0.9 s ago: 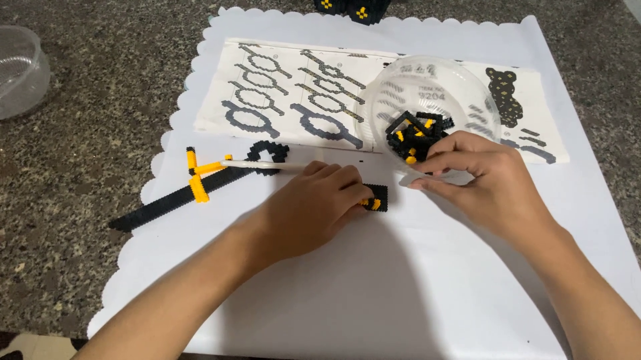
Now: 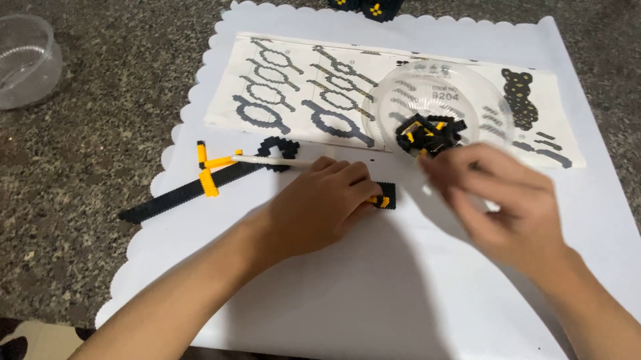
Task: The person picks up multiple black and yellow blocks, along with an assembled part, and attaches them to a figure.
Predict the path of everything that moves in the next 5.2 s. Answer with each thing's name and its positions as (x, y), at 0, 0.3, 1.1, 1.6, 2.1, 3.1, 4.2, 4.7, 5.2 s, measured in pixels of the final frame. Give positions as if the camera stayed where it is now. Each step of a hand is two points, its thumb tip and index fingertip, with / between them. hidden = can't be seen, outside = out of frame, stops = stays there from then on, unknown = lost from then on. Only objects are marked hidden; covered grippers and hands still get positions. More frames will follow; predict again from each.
small black block: (424, 160) (393, 205) (394, 207) (403, 210) (393, 194) (389, 205) (389, 207) (389, 206) hidden
left hand: (372, 201)/(376, 197) (364, 207)/(373, 196) (361, 208)/(367, 199) (360, 210)/(365, 199) (359, 209)/(366, 199) (368, 203)/(372, 200) (369, 209)/(367, 205) (371, 207)/(369, 204) (373, 205)/(368, 205)
right hand: (439, 179)/(429, 189) (397, 209)/(398, 203) (389, 217)/(389, 201) (408, 219)/(401, 202) (408, 199)/(398, 200) (394, 211)/(392, 205) (393, 214)/(388, 206) (393, 215)/(390, 209) (393, 215)/(390, 212)

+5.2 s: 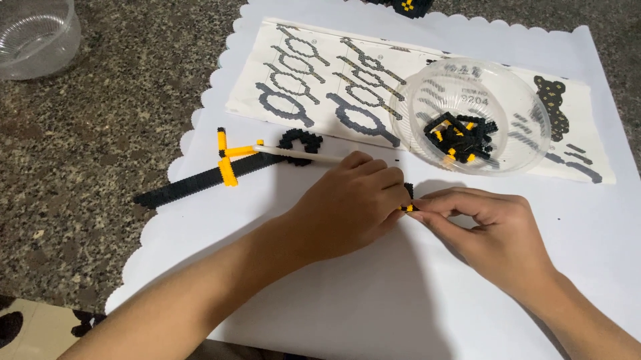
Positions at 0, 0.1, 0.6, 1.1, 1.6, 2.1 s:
white stick tool: (307, 156) (307, 156) (307, 156) (307, 156) (349, 161) (395, 172)
left hand: (401, 205)/(395, 205) (402, 204)/(394, 204) (399, 203)/(402, 203) (400, 207)/(400, 207) (351, 167)/(345, 156) (383, 178)/(370, 187)
right hand: (421, 216)/(418, 213) (419, 215)/(416, 213) (418, 215)/(412, 213) (413, 216)/(411, 213) (416, 219)/(417, 193) (406, 221)/(411, 185)

